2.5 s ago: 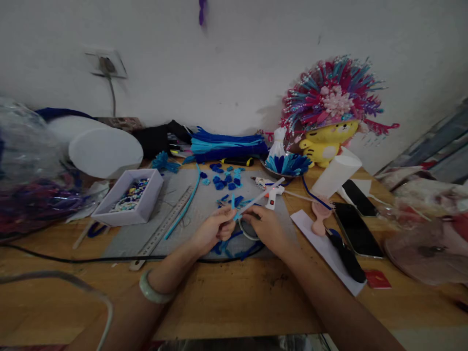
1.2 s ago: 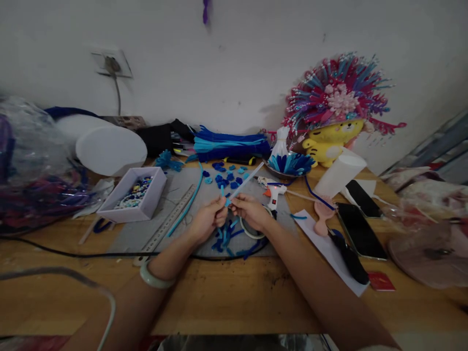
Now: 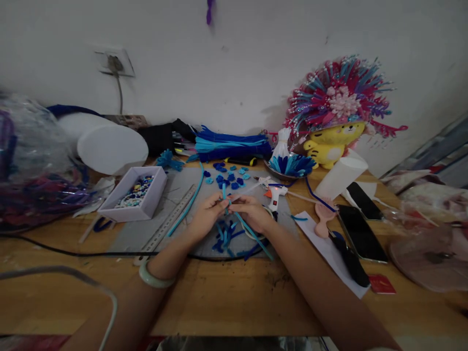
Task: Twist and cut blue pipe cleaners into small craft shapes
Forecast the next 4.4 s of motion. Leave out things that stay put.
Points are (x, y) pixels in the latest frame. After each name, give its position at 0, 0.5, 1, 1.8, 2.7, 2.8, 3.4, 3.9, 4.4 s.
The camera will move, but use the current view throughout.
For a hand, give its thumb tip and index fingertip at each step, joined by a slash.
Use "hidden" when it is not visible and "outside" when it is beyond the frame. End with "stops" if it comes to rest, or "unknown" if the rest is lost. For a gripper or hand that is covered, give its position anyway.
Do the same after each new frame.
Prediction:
light blue pipe cleaner: (235, 213) (227, 201) (228, 200) (236, 194) (230, 200) (232, 197) (238, 210) (230, 202) (231, 194)
translucent white stick: (245, 192) (244, 186) (245, 182) (252, 192) (249, 185) (250, 184) (254, 193) (251, 185) (257, 189)
left hand: (230, 201)/(226, 208) (225, 199)/(218, 209) (224, 200)/(225, 208) (232, 206)/(234, 212) (229, 201)/(225, 210) (230, 202)/(229, 208) (234, 206)/(236, 208) (232, 201)/(230, 204) (236, 205)/(233, 208)
right hand: (229, 208)/(228, 200) (231, 202)/(227, 202) (235, 200)/(229, 201) (238, 194)/(236, 211) (233, 204)/(229, 206) (234, 202)/(229, 201) (234, 203)/(235, 192) (236, 202)/(232, 205) (239, 193)/(231, 189)

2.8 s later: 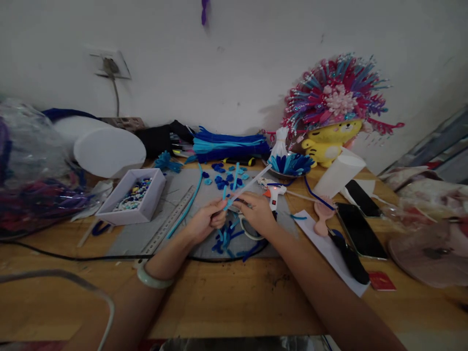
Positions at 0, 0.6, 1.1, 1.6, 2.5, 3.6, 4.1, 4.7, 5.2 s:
light blue pipe cleaner: (231, 197) (237, 210) (229, 202) (230, 194) (238, 206) (241, 200) (260, 182) (242, 197) (238, 199)
translucent white stick: (249, 184) (253, 193) (250, 185) (256, 189) (259, 193) (258, 192) (234, 191) hidden hidden
left hand: (229, 202)/(228, 209) (233, 207)/(235, 209) (231, 202)/(229, 205) (235, 205)/(232, 208) (235, 205)/(237, 208) (235, 204)/(235, 205) (209, 188)/(213, 196) (235, 208)/(236, 200) (234, 204)/(234, 200)
right hand: (233, 203)/(228, 202) (233, 204)/(234, 192) (235, 202)/(231, 205) (237, 193)/(230, 189) (236, 210)/(231, 203) (231, 207)/(233, 205) (266, 177)/(270, 177) (234, 199)/(236, 202) (244, 191)/(247, 193)

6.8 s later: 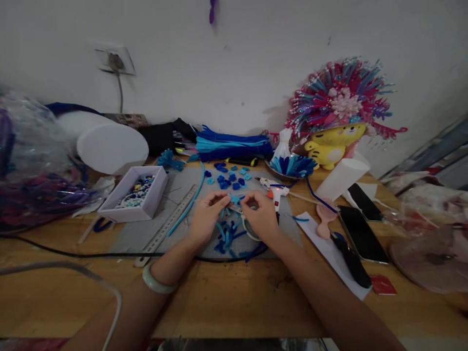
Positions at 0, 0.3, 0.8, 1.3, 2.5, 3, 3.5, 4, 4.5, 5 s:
light blue pipe cleaner: (235, 199) (237, 201) (234, 208) (229, 209) (237, 208) (237, 207) (235, 202) (237, 202) (236, 206) (236, 198)
left hand: (231, 197)/(229, 195) (235, 202)/(231, 200) (237, 206)/(234, 210) (228, 200)/(225, 204) (236, 210)/(236, 222) (231, 209)/(240, 205) (234, 201)/(231, 213) (231, 201)/(231, 200) (235, 209)/(235, 215) (233, 203)/(234, 206)
right hand: (243, 204)/(243, 205) (241, 205)/(240, 205) (236, 214)/(232, 211) (232, 218)/(233, 217) (237, 209)/(236, 209) (240, 205)/(248, 207) (238, 205)/(242, 209) (237, 201)/(240, 206) (238, 206)/(236, 203) (237, 202)/(241, 204)

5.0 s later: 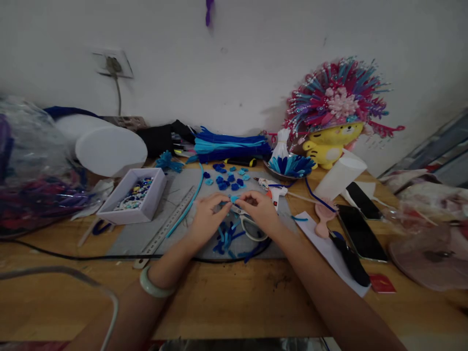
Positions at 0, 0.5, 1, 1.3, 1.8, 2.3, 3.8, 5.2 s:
left hand: (231, 204)/(233, 207) (229, 205)/(232, 205) (231, 202)/(232, 202) (232, 207)/(231, 206) (231, 207)/(230, 210) (231, 209)/(233, 212) (235, 209)/(232, 210) (237, 213)/(237, 214)
right hand: (235, 202)/(239, 204) (235, 202)/(238, 204) (238, 202)/(240, 207) (239, 204)/(238, 208) (235, 203)/(239, 208) (235, 209)/(231, 210) (236, 208)/(235, 211) (238, 199)/(241, 203)

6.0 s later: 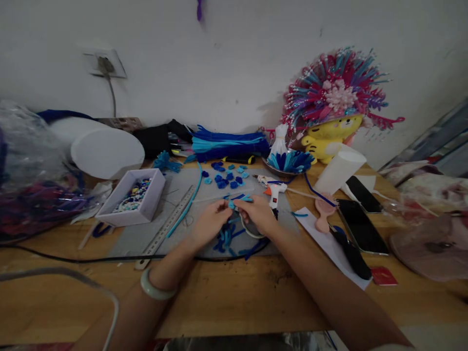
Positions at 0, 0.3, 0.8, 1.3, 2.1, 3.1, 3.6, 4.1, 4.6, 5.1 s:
left hand: (233, 213)/(232, 214) (231, 209)/(232, 208) (232, 214)/(232, 215) (228, 209)/(231, 204) (230, 212)/(235, 209) (234, 209)/(235, 204) (231, 208)/(233, 203) (232, 208)/(233, 211) (231, 203)/(232, 200) (232, 203)/(231, 202)
right hand: (235, 199)/(242, 208) (233, 199)/(235, 202) (234, 209)/(236, 210) (233, 201)/(239, 204) (235, 206)/(241, 207) (235, 200)/(236, 205) stops

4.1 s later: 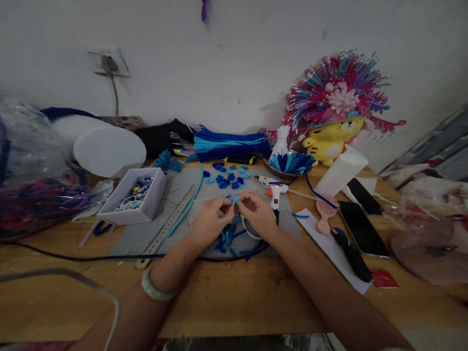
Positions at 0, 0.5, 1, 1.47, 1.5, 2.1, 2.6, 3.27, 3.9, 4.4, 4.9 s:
light blue pipe cleaner: (235, 200) (236, 197) (235, 198) (235, 203) (235, 203) (234, 204) (236, 209) (232, 207) (234, 212) (234, 208) (234, 202)
left hand: (234, 208)/(234, 211) (233, 203)/(234, 200) (234, 203)/(233, 202) (233, 204)/(231, 210) (233, 204)/(230, 210) (233, 201)/(231, 205) (235, 206)/(238, 205) (232, 199)/(233, 205) (233, 203)/(234, 210) (233, 200)/(236, 205) (233, 203)/(233, 208)
right hand: (238, 203)/(238, 202) (237, 200)/(240, 201) (235, 202)/(238, 202) (239, 209)/(237, 213) (239, 210)/(238, 214) (236, 203)/(239, 211) (237, 205)/(240, 210) (235, 201)/(237, 210) (233, 205)/(240, 213) (233, 202)/(234, 206) (234, 206)/(230, 203)

